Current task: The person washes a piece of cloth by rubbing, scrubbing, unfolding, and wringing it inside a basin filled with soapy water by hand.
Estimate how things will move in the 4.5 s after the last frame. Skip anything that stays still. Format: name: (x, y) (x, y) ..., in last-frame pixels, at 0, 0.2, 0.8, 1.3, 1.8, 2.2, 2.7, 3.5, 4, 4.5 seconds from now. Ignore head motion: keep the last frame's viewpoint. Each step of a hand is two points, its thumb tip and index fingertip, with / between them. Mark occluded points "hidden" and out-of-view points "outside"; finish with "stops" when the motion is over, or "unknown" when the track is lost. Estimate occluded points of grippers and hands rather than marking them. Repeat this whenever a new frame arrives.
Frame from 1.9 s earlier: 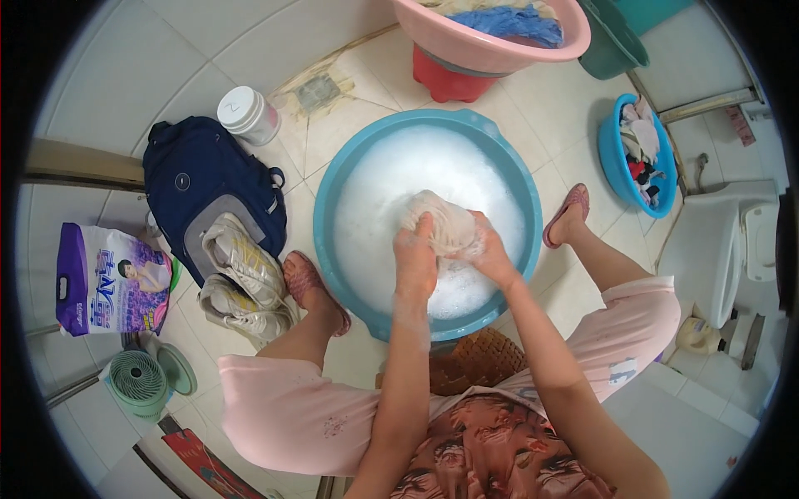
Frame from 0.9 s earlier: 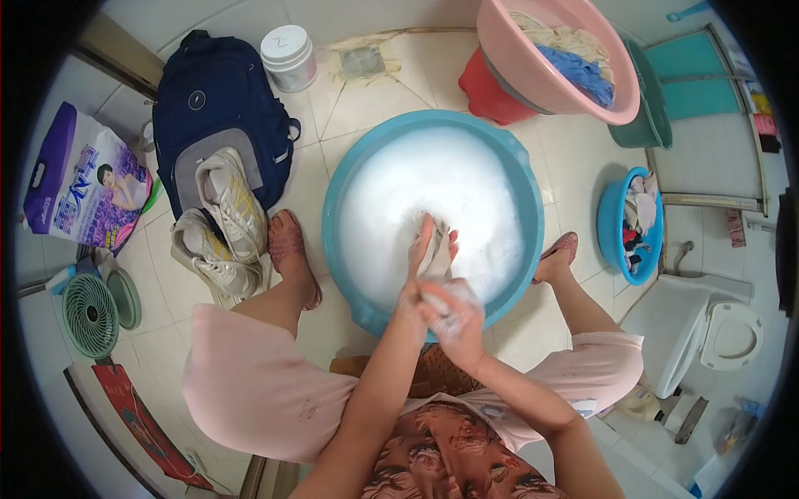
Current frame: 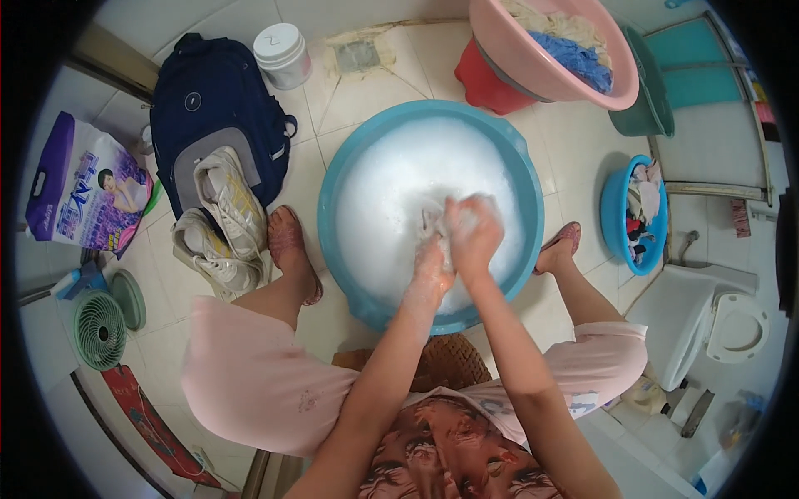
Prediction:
pale beige cloth: (437, 231) (429, 239) (443, 229) (443, 233) (421, 247) (421, 246) (424, 229) (446, 257) (435, 240) (423, 227)
left hand: (439, 219)/(446, 217) (431, 207)/(439, 208) (446, 213)/(449, 213) (425, 215)/(450, 217) (411, 217)/(426, 213) (414, 215)/(424, 206) (435, 222)/(446, 216) (424, 226)/(446, 223) (433, 228)/(442, 221) (402, 224)/(423, 217)
right hand: (451, 208)/(462, 212) (429, 247)/(439, 251) (462, 203)/(469, 211) (444, 242)/(447, 220) (416, 261)/(421, 250) (406, 265)/(417, 266) (437, 216)/(446, 223) (411, 290)/(404, 270) (435, 221)/(436, 215) (414, 231)/(426, 232)

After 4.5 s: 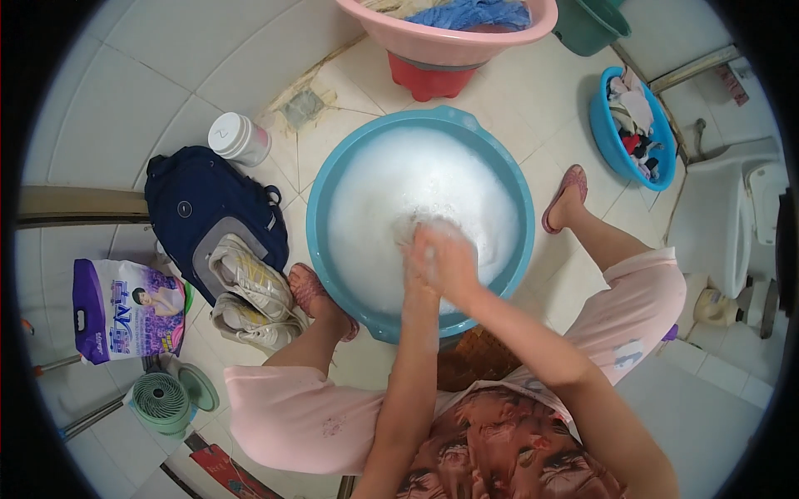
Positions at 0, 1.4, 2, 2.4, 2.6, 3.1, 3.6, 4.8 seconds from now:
pale beige cloth: (424, 235) (444, 232) (441, 228) (448, 235) (447, 249) (432, 221) (450, 242) (424, 250)
left hand: (409, 238)/(425, 225) (415, 217)/(442, 215) (439, 222)/(454, 205) (450, 217)/(462, 212) (417, 232)/(433, 218) (414, 206)/(417, 188) (436, 229)/(452, 217) (430, 227)/(439, 224)
right hand: (414, 243)/(425, 239) (450, 239)/(448, 225) (435, 222)/(427, 210) (447, 212)/(456, 203) (423, 254)/(429, 245) (465, 226)/(448, 228) (457, 270)/(452, 249) (433, 257)/(445, 267)

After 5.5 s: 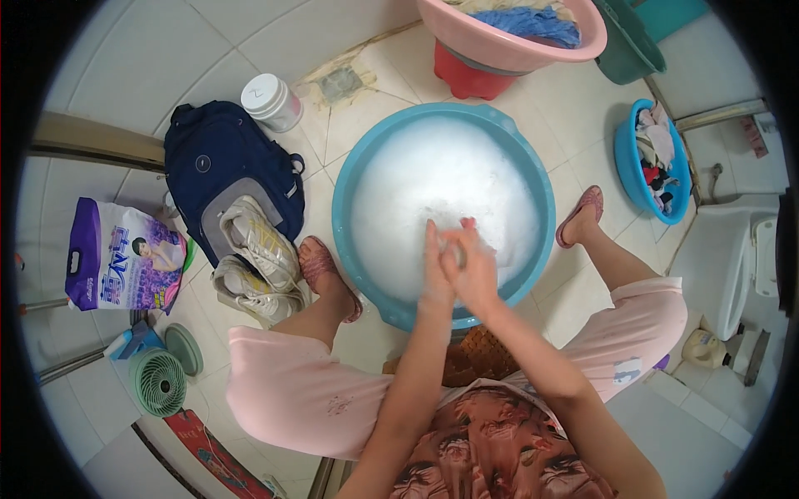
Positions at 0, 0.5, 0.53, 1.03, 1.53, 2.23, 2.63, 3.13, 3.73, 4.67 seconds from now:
pale beige cloth: (451, 249) (457, 248) (458, 254) (455, 227) (471, 238) (459, 242) (447, 232) (441, 244) (462, 233) (435, 243)
left hand: (428, 228)/(460, 222) (427, 231)/(440, 219) (426, 235)/(437, 221) (449, 218)/(466, 219) (455, 218)/(467, 209) (437, 224)/(465, 223) (433, 222)/(445, 214) (435, 229)/(435, 218) (457, 214)/(461, 217) (450, 228)/(439, 221)
right hand: (447, 254)/(446, 237) (427, 268)/(438, 262) (424, 277)/(438, 274) (447, 240)/(450, 245) (476, 200)/(483, 205) (452, 272)/(455, 246) (438, 248)/(448, 238) (423, 271)/(429, 265) (475, 209)/(481, 205) (427, 267)/(428, 252)

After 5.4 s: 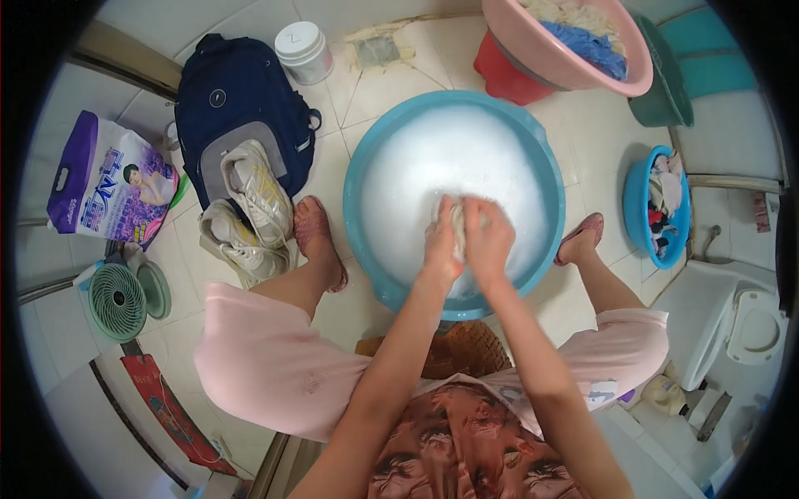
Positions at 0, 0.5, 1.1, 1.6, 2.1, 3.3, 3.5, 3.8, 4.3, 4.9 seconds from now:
pale beige cloth: (457, 227) (478, 227) (459, 233) (457, 229) (453, 226) (446, 221) (443, 228) (475, 224) (458, 235) (459, 221)
left hand: (440, 198)/(464, 205) (467, 211)/(463, 194) (445, 199)/(479, 211) (432, 211)/(443, 202) (462, 211)/(457, 203) (452, 210)/(462, 212) (444, 206)/(453, 210) (486, 205)/(484, 207) (453, 213)/(479, 222) (456, 217)/(469, 218)
right hand: (465, 207)/(470, 198) (495, 217)/(489, 185) (465, 232)/(465, 226) (432, 249)/(441, 248) (466, 208)/(471, 209) (466, 221)/(471, 216) (450, 238)/(461, 224) (490, 214)/(502, 204) (450, 277)/(452, 264) (465, 221)/(469, 207)

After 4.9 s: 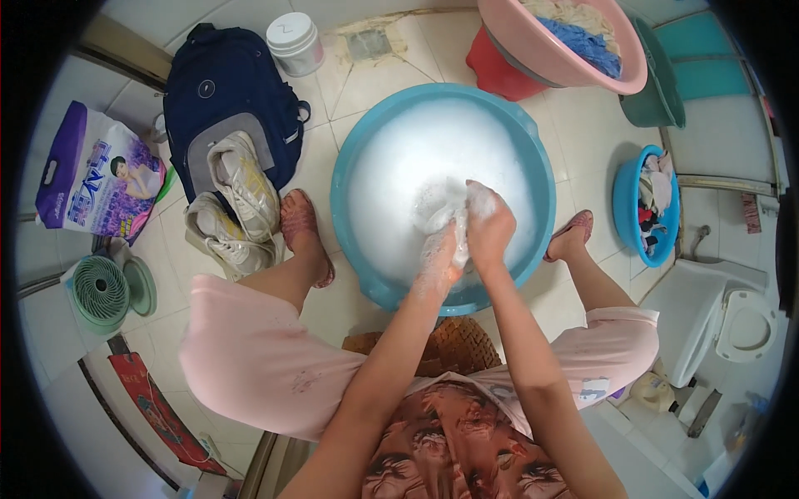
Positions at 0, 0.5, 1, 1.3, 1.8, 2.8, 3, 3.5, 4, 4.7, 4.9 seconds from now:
pale beige cloth: (449, 217) (455, 223) (437, 243) (430, 228) (449, 243) (463, 223) (465, 224) (477, 218) (452, 226) (438, 201) (457, 210)
left hand: (447, 214)/(459, 215) (464, 201)/(458, 197) (439, 206)/(442, 206) (439, 208)/(440, 201) (439, 207)/(446, 208) (381, 161)/(391, 130) (396, 167)/(400, 145) (388, 154)/(379, 149) (368, 142)/(381, 141) (383, 184)/(377, 179) (406, 192)/(385, 184)
right hand: (455, 217)/(460, 203) (485, 217)/(480, 200) (422, 272)/(425, 250) (436, 234)/(442, 226) (440, 242)/(437, 229) (540, 202)/(541, 185) (542, 210)/(533, 188) (557, 218)/(537, 196) (534, 249)/(526, 250) (472, 183)/(474, 161) (452, 194)/(456, 178)

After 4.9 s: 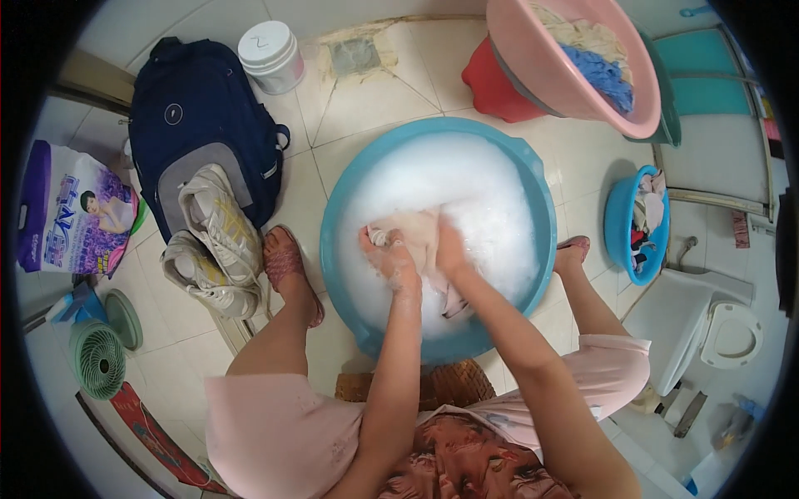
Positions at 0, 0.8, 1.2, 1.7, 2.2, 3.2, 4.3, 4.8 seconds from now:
pale beige cloth: (422, 247) (426, 284) (388, 266) (411, 257) (397, 268) (390, 260) (414, 269) (403, 267)
left hand: (367, 237)/(344, 229) (365, 258)/(353, 253) (398, 256)/(401, 240) (395, 227)/(407, 225) (388, 227)/(396, 234) (383, 239)/(396, 232) (387, 232)/(393, 228) (368, 230)/(371, 231)
right hand: (414, 226)/(417, 209) (425, 253)/(421, 243) (389, 275)/(385, 258) (407, 230)/(415, 217) (388, 270)/(395, 260) (399, 253)/(402, 238) (402, 241)/(414, 253) (415, 208)/(423, 221)

